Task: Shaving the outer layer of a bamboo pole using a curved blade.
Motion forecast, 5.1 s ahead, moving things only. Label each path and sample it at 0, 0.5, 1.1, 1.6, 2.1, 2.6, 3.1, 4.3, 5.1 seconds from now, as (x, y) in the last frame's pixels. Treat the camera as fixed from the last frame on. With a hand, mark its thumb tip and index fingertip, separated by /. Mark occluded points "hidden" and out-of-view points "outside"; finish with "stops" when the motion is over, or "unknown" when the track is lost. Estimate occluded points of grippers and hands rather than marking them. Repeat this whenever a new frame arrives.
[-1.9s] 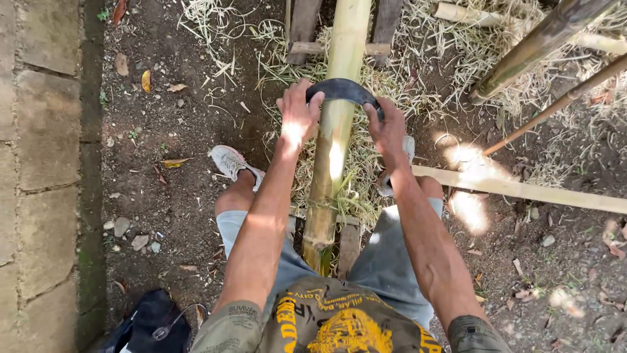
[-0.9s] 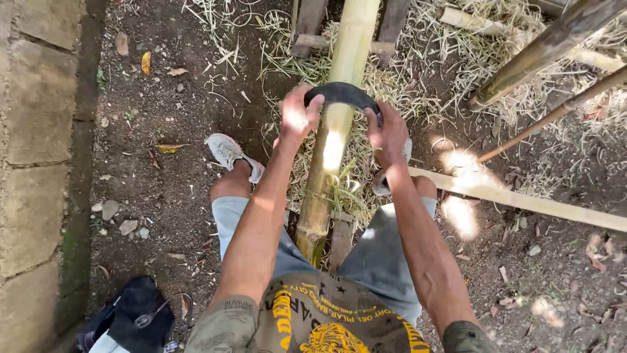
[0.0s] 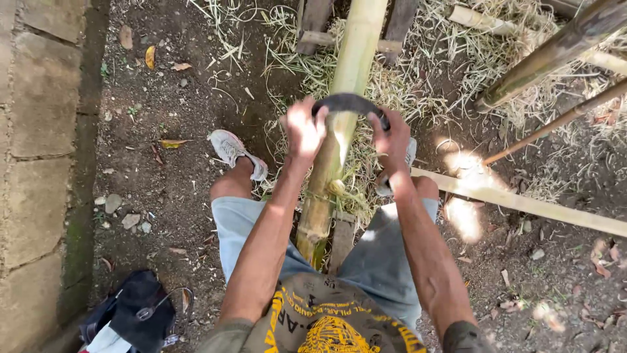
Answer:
curved dark blade: (348, 102) (346, 105) (328, 172) (342, 126) (346, 96) (326, 168) (340, 91) (341, 107) (334, 146)
left hand: (323, 105)/(317, 109) (324, 108)/(316, 108) (306, 179)/(300, 173) (312, 132)/(314, 129) (325, 98)/(320, 95) (314, 167)/(309, 166) (320, 95)/(317, 96) (321, 112)/(320, 114) (317, 148)/(316, 153)
right hand: (369, 115)/(375, 113) (369, 120)/(375, 116) (355, 183)/(360, 179) (367, 141)/(371, 146) (358, 109)/(370, 119) (347, 178)/(357, 180) (351, 103)/(368, 111) (355, 116)/(373, 124) (348, 150)/(365, 151)

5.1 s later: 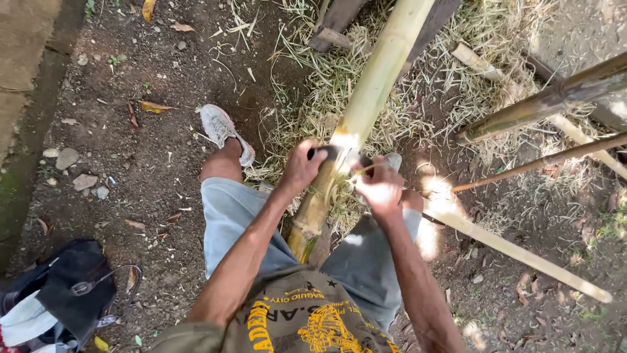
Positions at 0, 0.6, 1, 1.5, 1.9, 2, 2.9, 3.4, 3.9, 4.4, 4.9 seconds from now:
curved dark blade: (344, 155) (342, 148) (317, 176) (324, 192) (353, 131) (359, 116) (346, 151) (338, 164) (359, 121) (324, 172) (338, 142)
left hand: (326, 153)/(322, 157) (323, 149)/(321, 150) (329, 155)/(325, 138) (349, 159)/(329, 132) (338, 123)/(336, 122) (344, 113)/(341, 113) (336, 150)/(333, 145) (328, 160)/(324, 158) (343, 112)/(338, 107) (314, 162)/(313, 163) (317, 141)/(315, 139)
right hand: (358, 163)/(372, 168) (355, 162)/(369, 170) (337, 188)/(351, 184) (334, 202)/(340, 194) (359, 145)/(370, 148) (363, 136)/(373, 141) (355, 162)/(364, 168) (345, 176)/(346, 177) (366, 131)/(376, 145) (342, 179)/(349, 187) (353, 156)/(360, 158)

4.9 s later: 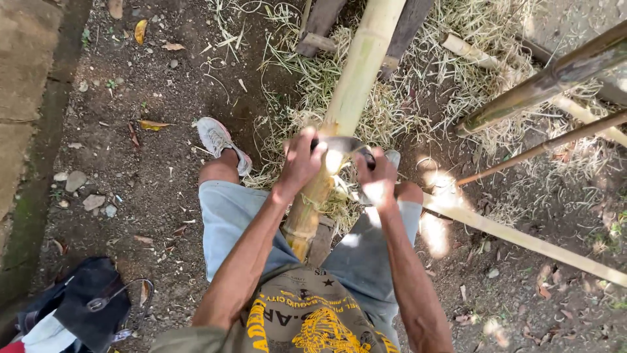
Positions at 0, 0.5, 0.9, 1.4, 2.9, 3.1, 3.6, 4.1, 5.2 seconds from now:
curved dark blade: (342, 143) (337, 150) (330, 170) (357, 108) (324, 183) (340, 147) (345, 135) (338, 151) (330, 162)
left hand: (321, 145)/(319, 144) (316, 148)/(313, 146) (312, 173)/(305, 170) (337, 107)/(332, 107) (309, 185)/(303, 182) (320, 146)/(317, 149) (325, 136)/(322, 140) (319, 154)/(315, 153) (312, 168)/(306, 164)
right hand: (358, 155)/(365, 156) (353, 166)/(359, 164) (350, 187)/(357, 176) (374, 125)/(379, 120) (349, 195)/(350, 186) (362, 160)/(368, 152) (368, 150)/(371, 145) (359, 164)/(360, 151) (347, 185)/(355, 174)

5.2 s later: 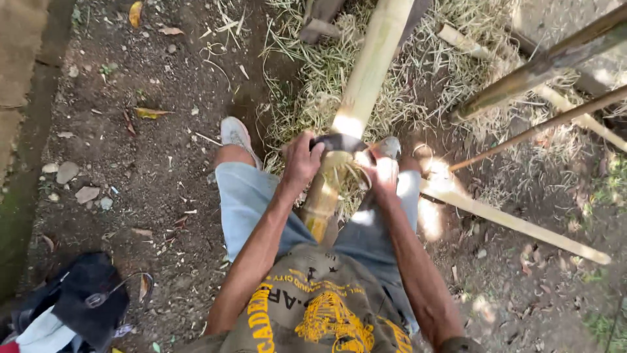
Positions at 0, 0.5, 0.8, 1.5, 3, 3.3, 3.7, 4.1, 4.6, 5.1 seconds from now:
curved dark blade: (340, 142) (355, 115) (335, 149) (334, 132) (343, 106) (362, 91) (370, 83) (359, 90) (360, 97) (333, 168)
thick pale green bamboo pole: (351, 120) (351, 120) (351, 120) (351, 120) (339, 120) (351, 100) (351, 105) (349, 117) stops
left hand: (322, 148)/(315, 144) (335, 108)/(335, 105) (320, 143)/(319, 140) (316, 157)/(313, 146) (336, 165)/(310, 143) (343, 112)/(332, 94) (321, 146)/(320, 147) (336, 89)/(335, 76) (335, 97)/(334, 94) (313, 167)/(310, 163)
right hand: (357, 166)/(364, 155) (366, 132)/(375, 138) (349, 165)/(362, 165) (349, 150)/(359, 161) (352, 120)/(360, 135) (374, 117)/(369, 134) (381, 106)/(383, 111) (365, 103)/(370, 96) (369, 110)/(378, 99) (346, 175)/(351, 167)

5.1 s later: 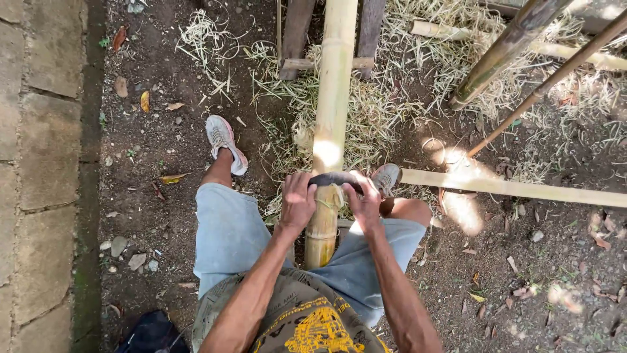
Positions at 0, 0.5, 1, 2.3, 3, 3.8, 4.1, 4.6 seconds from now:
curved dark blade: (333, 178) (340, 125) (340, 109) (337, 96) (340, 179) (341, 120) (343, 102) (334, 178)
left hand: (314, 183)/(312, 180) (319, 128)/(318, 128) (320, 113)/(318, 113) (317, 109)/(314, 111) (319, 181)/(319, 181) (314, 128)/(317, 132) (321, 110)/(319, 117) (314, 180)/(313, 181)
right hand: (346, 182)/(349, 174) (352, 131)/(358, 129) (350, 116)/(358, 111) (345, 101)/(354, 98) (349, 185)/(359, 180) (367, 126)/(371, 120) (369, 110)/(376, 108) (357, 182)/(364, 178)

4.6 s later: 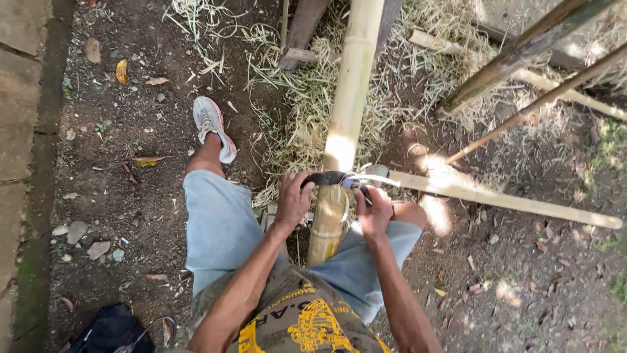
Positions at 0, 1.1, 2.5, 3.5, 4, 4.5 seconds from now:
curved dark blade: (332, 178) (345, 114) (336, 108) (330, 176) (326, 186) (342, 124)
thick pale green bamboo pole: (344, 131) (344, 131) (344, 131) (344, 131) (338, 117) (343, 107)
left hand: (312, 178)/(310, 179) (317, 123)/(319, 127) (309, 119)/(310, 124) (313, 167)/(309, 170) (341, 159)/(336, 150) (323, 129)/(317, 120)
right hand: (356, 184)/(363, 181) (367, 119)/(375, 122) (356, 112)/(364, 115) (345, 183)/(351, 181) (339, 191)/(344, 180) (358, 136)/(362, 135)

